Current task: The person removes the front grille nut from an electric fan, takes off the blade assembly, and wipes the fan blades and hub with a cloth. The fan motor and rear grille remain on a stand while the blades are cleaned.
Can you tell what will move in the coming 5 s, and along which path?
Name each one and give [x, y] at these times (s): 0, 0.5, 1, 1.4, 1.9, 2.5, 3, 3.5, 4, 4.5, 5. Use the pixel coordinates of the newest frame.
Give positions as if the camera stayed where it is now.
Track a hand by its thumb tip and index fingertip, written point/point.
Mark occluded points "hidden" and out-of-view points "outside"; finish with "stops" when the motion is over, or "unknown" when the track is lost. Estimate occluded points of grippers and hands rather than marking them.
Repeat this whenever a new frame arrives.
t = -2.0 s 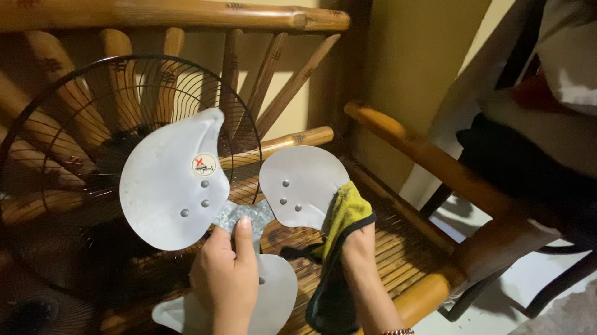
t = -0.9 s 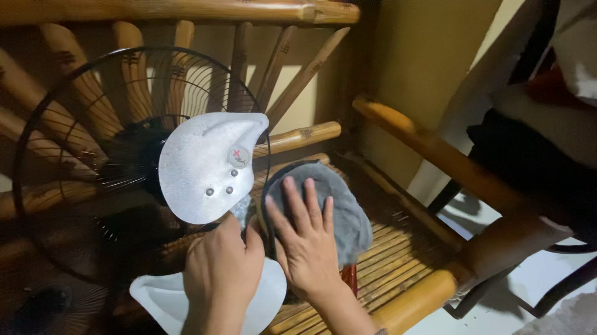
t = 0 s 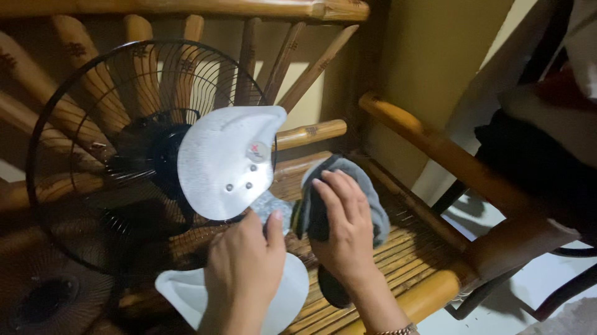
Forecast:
silver three-blade fan propeller: [271, 212] [273, 212] [254, 209] [248, 209] [288, 223] [286, 223] [252, 200] [259, 200] [257, 203] [256, 209] [252, 207]
gray and yellow cloth: [340, 209] [349, 204] [323, 204] [315, 202] [333, 243] [344, 257] [325, 242] [340, 257] [339, 260] [345, 251] [332, 239]
left hand: [276, 212]/[262, 233] [278, 213]/[266, 234] [260, 212]/[248, 232] [254, 210]/[241, 232] [292, 226]/[273, 240] [290, 226]/[271, 237] [254, 200]/[247, 212] [261, 200]/[255, 220] [260, 201]/[248, 226] [259, 208]/[247, 230] [254, 206]/[246, 224]
right hand: [318, 226]/[319, 192] [321, 227]/[318, 189] [295, 236]/[281, 204] [290, 237]/[277, 213] [336, 192]/[348, 187] [335, 204]/[340, 205] [357, 195]/[347, 192] [363, 194]/[348, 190] [358, 202]/[346, 195] [350, 213]/[345, 194] [329, 205]/[342, 187]

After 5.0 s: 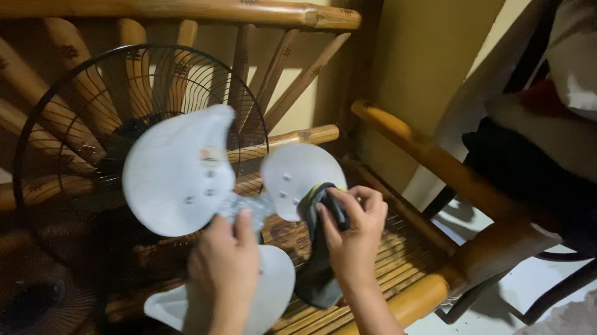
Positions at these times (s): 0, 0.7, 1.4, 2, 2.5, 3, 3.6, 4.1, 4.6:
silver three-blade fan propeller: [243, 210] [272, 218] [234, 215] [260, 211] [286, 223] [279, 223] [268, 209] [273, 251] [287, 268]
gray and yellow cloth: [322, 242] [335, 241] [303, 212] [316, 205] [344, 216] [350, 226] [356, 245] [360, 235] [343, 230]
left hand: [244, 210]/[237, 228] [274, 220]/[262, 242] [240, 216]/[229, 237] [268, 215]/[256, 239] [292, 229]/[280, 245] [283, 223]/[266, 239] [272, 211]/[268, 224] [288, 212]/[266, 173] [267, 225]/[273, 230]
right hand: [318, 208]/[331, 191] [314, 215]/[315, 203] [288, 244]/[269, 220] [293, 218]/[306, 195] [314, 202]/[323, 181] [320, 202]/[343, 172] [367, 195]/[358, 195] [358, 196]/[355, 207] [343, 193]/[336, 194]

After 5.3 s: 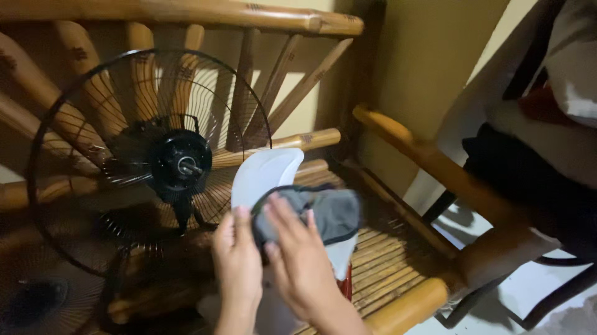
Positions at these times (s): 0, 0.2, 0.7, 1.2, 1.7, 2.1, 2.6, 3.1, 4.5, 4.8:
silver three-blade fan propeller: [280, 247] [274, 248] [294, 262] [284, 253] [286, 253] [277, 247] [278, 233] [250, 212] [245, 211] [252, 210]
gray and yellow cloth: [311, 214] [306, 220] [321, 208] [317, 213] [327, 216] [324, 228] [359, 215] [303, 226] [306, 233] [295, 222]
left hand: [243, 207]/[262, 212] [243, 209]/[263, 214] [261, 216]/[281, 222] [244, 217]/[258, 202] [246, 218]/[271, 216] [216, 205]/[238, 197] [276, 227]/[264, 247] [251, 215]/[250, 220] [242, 213]/[243, 222] [248, 211]/[248, 213]
right hand: [274, 252]/[271, 213] [279, 232]/[288, 185] [303, 213]/[321, 164] [273, 234]/[282, 182] [328, 201]/[330, 210] [332, 241]/[330, 213] [361, 204]/[354, 196] [281, 262]/[276, 220] [263, 251]/[258, 213] [266, 246]/[265, 205]

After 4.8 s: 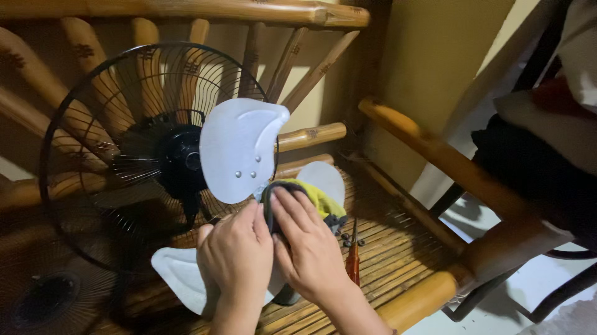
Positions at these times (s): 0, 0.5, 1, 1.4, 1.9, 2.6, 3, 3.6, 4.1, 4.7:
silver three-blade fan propeller: [260, 205] [257, 203] [279, 208] [263, 208] [259, 205] [253, 206] [248, 204] [253, 200] [244, 198] [257, 201]
gray and yellow cloth: [304, 216] [310, 218] [330, 222] [314, 221] [318, 217] [321, 216] [315, 222] [314, 219] [316, 232] [329, 250]
left hand: [257, 205]/[257, 207] [254, 203]/[254, 213] [282, 212]/[266, 208] [266, 216]/[259, 212] [264, 211]/[253, 219] [254, 205]/[244, 219] [247, 203]/[237, 216] [249, 197]/[242, 218] [244, 198]/[239, 217] [253, 196]/[249, 219]
right hand: [275, 240]/[274, 199] [282, 239]/[275, 205] [332, 224]/[328, 177] [300, 224]/[308, 180] [306, 224]/[313, 181] [300, 216]/[324, 171] [307, 234]/[283, 206] [300, 234]/[285, 211] [313, 223]/[300, 200] [345, 201]/[339, 197]

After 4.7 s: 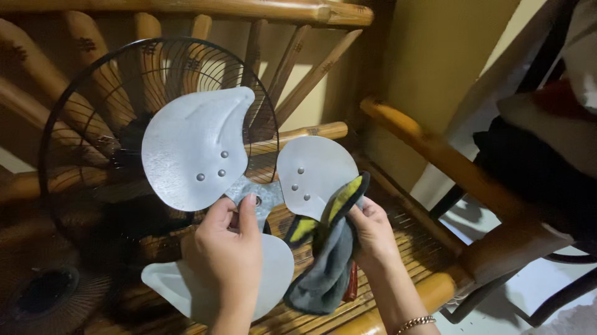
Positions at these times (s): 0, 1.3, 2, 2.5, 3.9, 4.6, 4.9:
silver three-blade fan propeller: [255, 199] [226, 198] [240, 199] [220, 197] [246, 203] [325, 164] [282, 221]
gray and yellow cloth: [326, 249] [334, 263] [344, 227] [314, 245] [333, 260] [373, 250] [368, 243]
left hand: [251, 195]/[246, 217] [224, 198]/[221, 214] [236, 199]/[229, 220] [216, 195]/[211, 213] [247, 203]/[232, 214] [274, 202]/[246, 175] [304, 236]/[273, 173]
right hand: [344, 201]/[338, 197] [316, 214]/[319, 233] [299, 229]/[292, 211] [312, 232]/[309, 215] [346, 212]/[337, 206] [402, 198]/[404, 194] [369, 203]/[369, 195]

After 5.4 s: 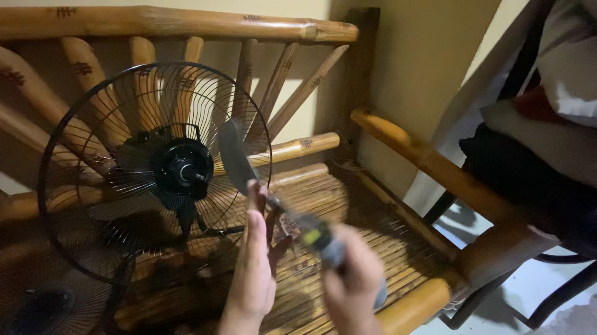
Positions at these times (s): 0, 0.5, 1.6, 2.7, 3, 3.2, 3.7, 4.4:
silver three-blade fan propeller: [274, 205] [280, 200] [291, 173] [282, 175] [272, 174] [268, 177] [298, 188] [310, 185]
gray and yellow cloth: [331, 251] [269, 267] [269, 258] [282, 278] [264, 265] [258, 253] [277, 265] [296, 278]
left hand: [248, 214]/[253, 188] [221, 226]/[258, 202] [223, 229]/[260, 215] [205, 228]/[250, 211] [194, 231]/[240, 210] [191, 232]/[238, 212] [205, 239]/[259, 219] [239, 227]/[258, 222]
right hand: [331, 253]/[327, 233] [242, 322]/[248, 244] [265, 267]/[264, 221] [288, 231]/[285, 203] [272, 255]/[270, 215] [248, 288]/[228, 244] [253, 263]/[251, 210] [302, 218]/[290, 231]

